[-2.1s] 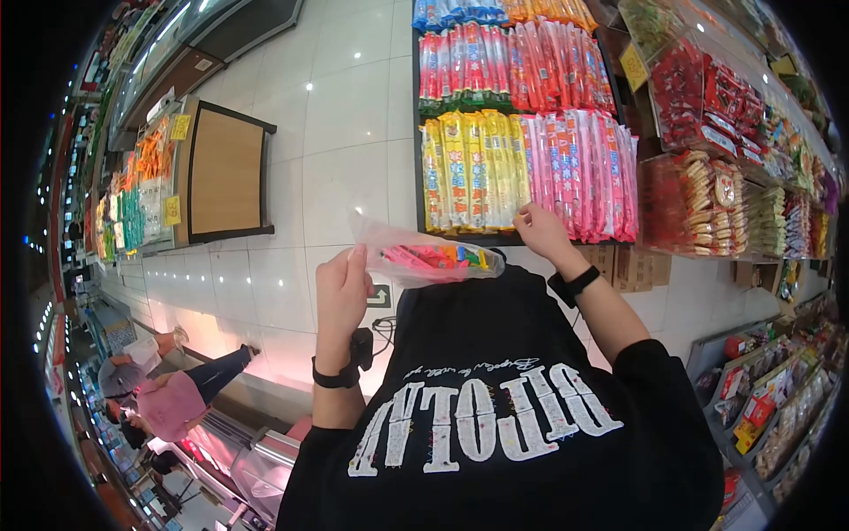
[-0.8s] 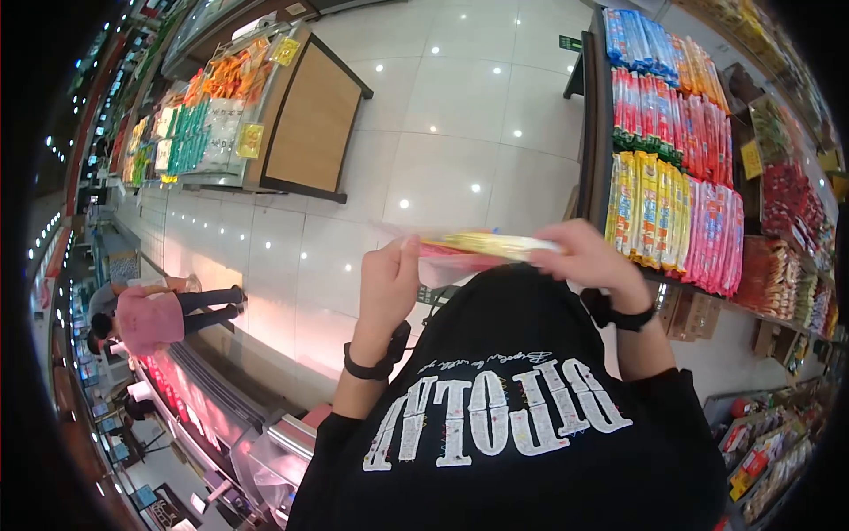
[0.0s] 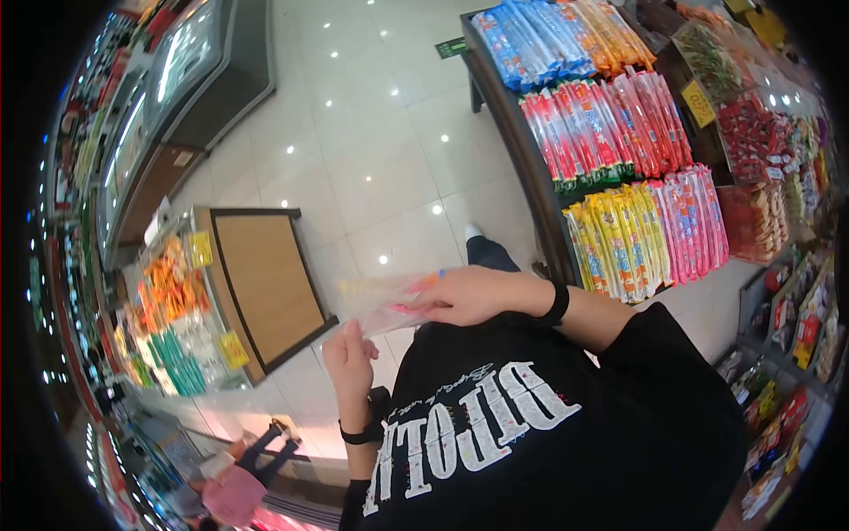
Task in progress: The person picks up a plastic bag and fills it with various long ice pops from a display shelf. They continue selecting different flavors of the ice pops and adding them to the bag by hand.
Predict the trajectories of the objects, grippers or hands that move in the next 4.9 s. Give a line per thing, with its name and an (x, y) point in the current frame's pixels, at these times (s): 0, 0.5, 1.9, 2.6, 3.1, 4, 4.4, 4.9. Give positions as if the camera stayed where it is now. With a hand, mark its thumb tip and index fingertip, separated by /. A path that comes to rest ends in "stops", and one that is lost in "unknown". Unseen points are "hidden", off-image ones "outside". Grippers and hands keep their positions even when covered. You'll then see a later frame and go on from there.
clear plastic bag: (385, 303) (349, 165) (392, 22) outside outside stops
blue ice pop: hidden hidden (511, 40) (526, 29) (600, 34) (515, 5) (508, 13) (504, 10)
left hand: (350, 317)/(365, 343) (289, 161)/(290, 186) (344, 4)/(336, 23) outside outside outside outside outside
right hand: (428, 313)/(417, 307) (262, 179)/(193, 152) (531, 70)/(543, 69) (548, 54)/(555, 57) (637, 83)/(643, 84) (541, 29)/(547, 20) (542, 26)/(553, 44) (601, 149)/(613, 147)

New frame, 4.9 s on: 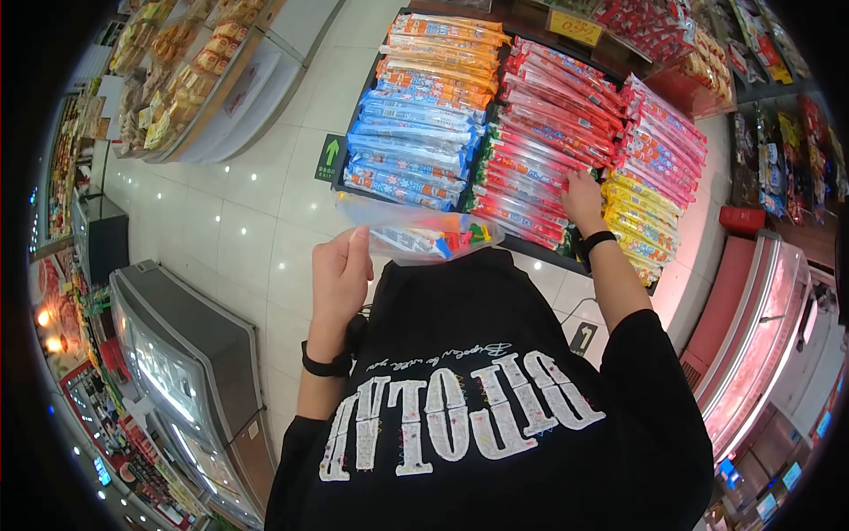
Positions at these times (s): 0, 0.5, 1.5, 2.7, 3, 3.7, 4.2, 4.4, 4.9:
clear plastic bag: (418, 234) (407, 236) (379, 248) (278, 215) (279, 195) (300, 198) (442, 222) (495, 224) (540, 225)
red ice pop with green ends: (533, 170) (508, 220) (382, 242) (286, 219) (291, 197) (371, 204) (453, 214) (499, 214) hidden
orange ice pop: hidden hidden (431, 88) (431, 88) (433, 104) (356, 196) (430, 221) (468, 224) (493, 255)
left hand: (362, 226)/(373, 257) (360, 229)/(371, 254) (341, 240)/(359, 256) (250, 231)/(261, 258) (256, 196)/(263, 223) (292, 175)/(292, 208) (384, 184)/(380, 227) (441, 193)/(434, 236) (500, 232)/(487, 254)
right hand: (562, 192)/(568, 178) (569, 237)/(564, 224) (432, 253)/(419, 242) (462, 74)/(468, 72) (485, 93)/(490, 83) (352, 222)/(356, 208) (523, 243)/(516, 256) (562, 233)/(551, 246) (582, 206)/(581, 215)

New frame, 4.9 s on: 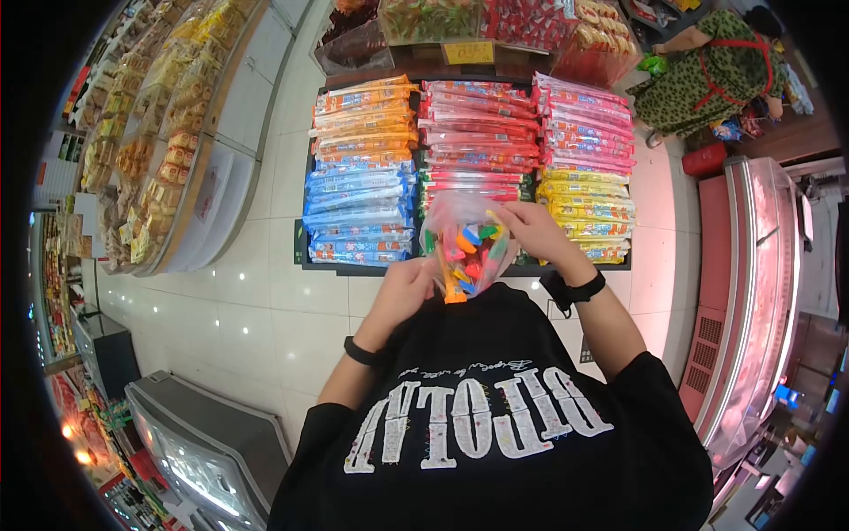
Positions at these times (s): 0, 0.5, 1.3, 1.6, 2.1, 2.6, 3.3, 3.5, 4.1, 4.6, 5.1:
clear plastic bag: (467, 243) (484, 249) (484, 273) (472, 270) (474, 257) (479, 251) (479, 261) (473, 255) (468, 248) (475, 248) (472, 260)
orange ice pop: (451, 284) (463, 280) (469, 304) (456, 297) (444, 298) (449, 297) (455, 293) (456, 290) hidden hidden (454, 290)
red ice pop: hidden hidden hidden (481, 156) (481, 156) (479, 156) (525, 261) (471, 266) (460, 279) hidden hidden
red ice pop: hidden hidden hidden hidden hidden hidden hidden (478, 154) (478, 154) (493, 158) (543, 262)
left hand: (433, 260)/(432, 283) (433, 247)/(428, 256) (435, 259)/(444, 252) (418, 256)/(424, 249) (428, 263)/(424, 240) (449, 248)/(447, 238) (450, 227)/(448, 224) (450, 229)/(447, 225) (458, 273)/(451, 244) (454, 258)/(449, 233) (442, 222)/(443, 218)
right hand: (498, 212)/(504, 220) (534, 213)/(534, 226) (518, 260)/(524, 267) (507, 250)/(512, 258) (526, 162)/(535, 161) (516, 157)/(525, 155) (555, 281)/(553, 263) (493, 299)/(480, 281) (519, 164)/(525, 153) (532, 171)/(535, 155) (591, 282)/(599, 270)

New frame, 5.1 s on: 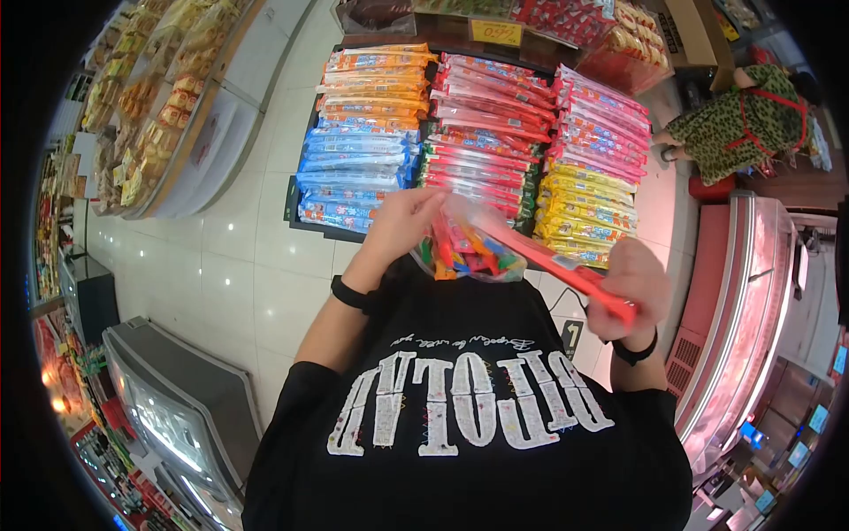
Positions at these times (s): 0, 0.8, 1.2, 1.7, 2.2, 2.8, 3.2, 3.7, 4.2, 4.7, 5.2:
clear plastic bag: (467, 243) (470, 236) (458, 234) (437, 202) (428, 208) (428, 197) (434, 195) (449, 203) (470, 210) (464, 205) (436, 212)
red ice pop: (547, 260) (444, 240) (437, 240) hidden hidden hidden hidden hidden hidden hidden hidden
blue ice pop: hidden hidden hidden (315, 97) (315, 97) (315, 97) (324, 91) outside (495, 198) (469, 197) (388, 211)
left hand: (441, 198)/(443, 194) (438, 208)/(441, 200) (433, 260)/(430, 213) (418, 225)/(420, 179) (364, 140)/(365, 125) (333, 167)/(336, 154) (328, 153)/(329, 146) (351, 149)/(339, 117) (448, 223)/(452, 179) (423, 213)/(406, 229) (377, 196)/(373, 223)
right hand: (591, 289)/(604, 279) (500, 266)/(502, 211) (490, 265)/(496, 231) (469, 195)/(479, 179) (470, 192)/(479, 185) (470, 176)/(478, 170) (471, 173)/(476, 167) (480, 175)/(482, 169) (489, 182)/(491, 177) (499, 180)/(513, 179) (508, 206)/(504, 199)

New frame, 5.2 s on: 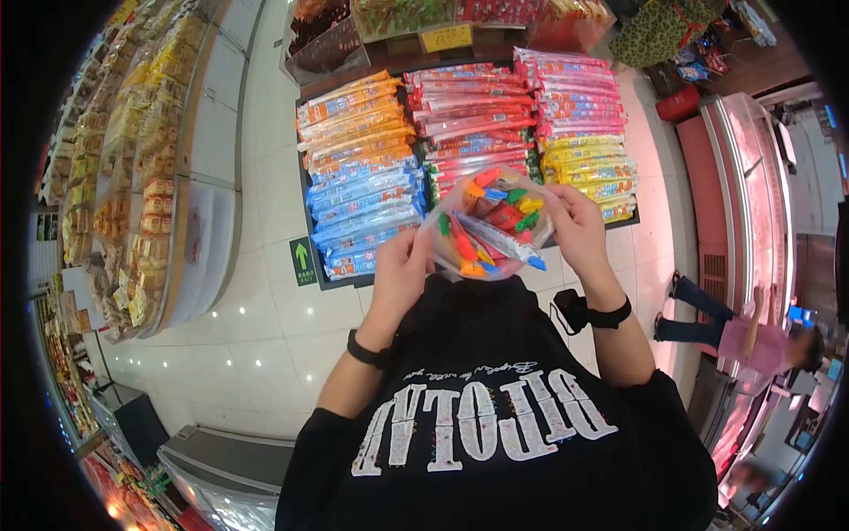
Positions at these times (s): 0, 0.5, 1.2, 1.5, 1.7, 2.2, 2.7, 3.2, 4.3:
clear plastic bag: (487, 226) (502, 235) (515, 208) (510, 220) (504, 222) (497, 235) (498, 238) (502, 233) (518, 216)
blue ice pop: (496, 239) (501, 252) (570, 191) (597, 168) (571, 187) (548, 195) (552, 200) (556, 203) (596, 197)
red ice pop with green ends: hidden hidden hidden hidden hidden (495, 183) (495, 183) (597, 151) (515, 233)
left hand: (428, 230)/(430, 256) (449, 239)/(445, 261) (467, 222)/(465, 244) (461, 236)/(460, 257) (467, 238)/(465, 259) (443, 253)/(444, 272) (443, 255)/(441, 274) (450, 244)/(451, 264) (467, 231)/(470, 248)
right hand: (547, 197)/(539, 192) (564, 213)/(554, 210) (565, 235)/(563, 222) (567, 217)/(570, 211) (527, 236)/(530, 232) (558, 165)/(556, 163) (531, 199)/(527, 190) (630, 149)/(634, 145) (521, 265)/(521, 263)

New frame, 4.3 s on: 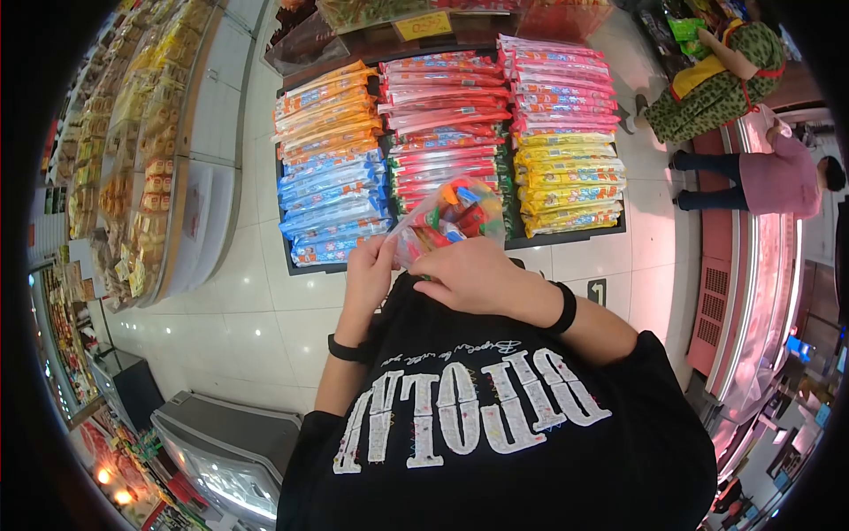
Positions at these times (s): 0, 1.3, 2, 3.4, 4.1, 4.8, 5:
clear plastic bag: (451, 223) (458, 230) (457, 243) (439, 231) (429, 264) (450, 252) (455, 254)
red ice pop with green ends: (427, 247) (436, 252) hidden (437, 276) (396, 293) (441, 274) (445, 272)
yellow ice pop: (570, 183) (638, 165) (445, 254) (416, 259) (389, 281) (428, 264) (433, 259)
blue ice pop: hidden hidden hidden (424, 209) (419, 244) (457, 225) (474, 220)
left hand: (391, 237)/(397, 254) (394, 233)/(405, 248) (397, 240)/(406, 255) (384, 275)/(397, 258) (364, 284)/(382, 278) (398, 264)/(405, 258) (398, 263)/(405, 259)
right hand: (426, 282)/(430, 279) (672, 171)/(682, 150) (459, 257)/(451, 243) (462, 237)/(458, 178) (462, 265)/(461, 237) (494, 249)/(477, 205) (489, 236)/(482, 207)

